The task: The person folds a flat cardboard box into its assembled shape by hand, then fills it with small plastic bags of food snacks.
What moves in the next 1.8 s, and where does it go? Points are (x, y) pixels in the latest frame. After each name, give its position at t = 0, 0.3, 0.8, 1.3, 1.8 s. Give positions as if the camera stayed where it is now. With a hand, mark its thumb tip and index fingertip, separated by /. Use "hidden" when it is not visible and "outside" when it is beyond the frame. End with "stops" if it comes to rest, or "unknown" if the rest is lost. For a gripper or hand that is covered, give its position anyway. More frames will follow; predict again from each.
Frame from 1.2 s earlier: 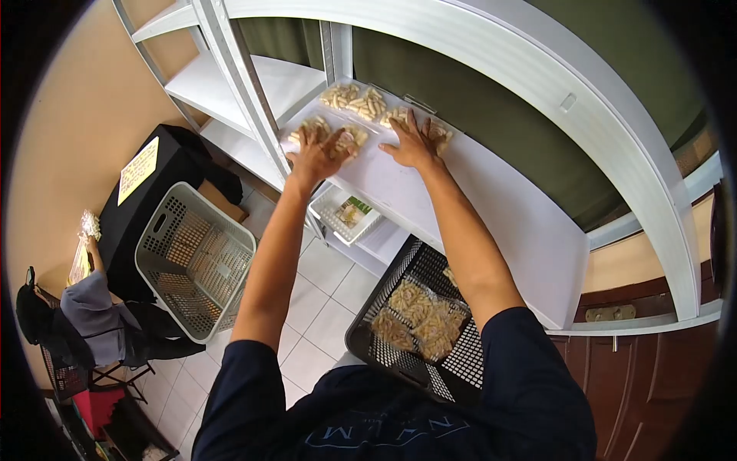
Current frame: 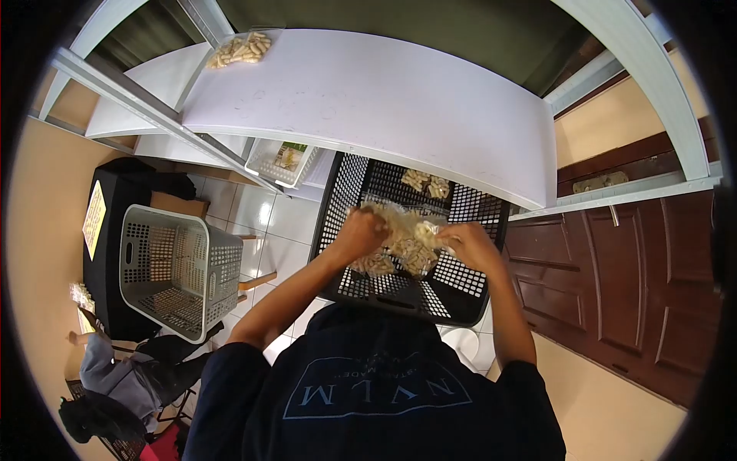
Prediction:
clear bags of pale snack sticks: (241, 50) (241, 50) (241, 50) (305, 52) (442, 161)
clear bags of pale snack sticks: (388, 220) (390, 179) (372, 182) (372, 182) hidden
clear bags of pale snack sticks: (430, 234) (435, 189) (421, 185) (421, 185) hidden
left hand: (387, 232)/(381, 232) (400, 193)/(397, 175) (300, 88)/(303, 82) (310, 64)/(298, 50) (417, 188)/(431, 153)
right hand: (446, 242)/(439, 237) (442, 213)/(432, 204) (432, 250)/(431, 239) (424, 234)/(422, 221) (458, 200)/(466, 159)

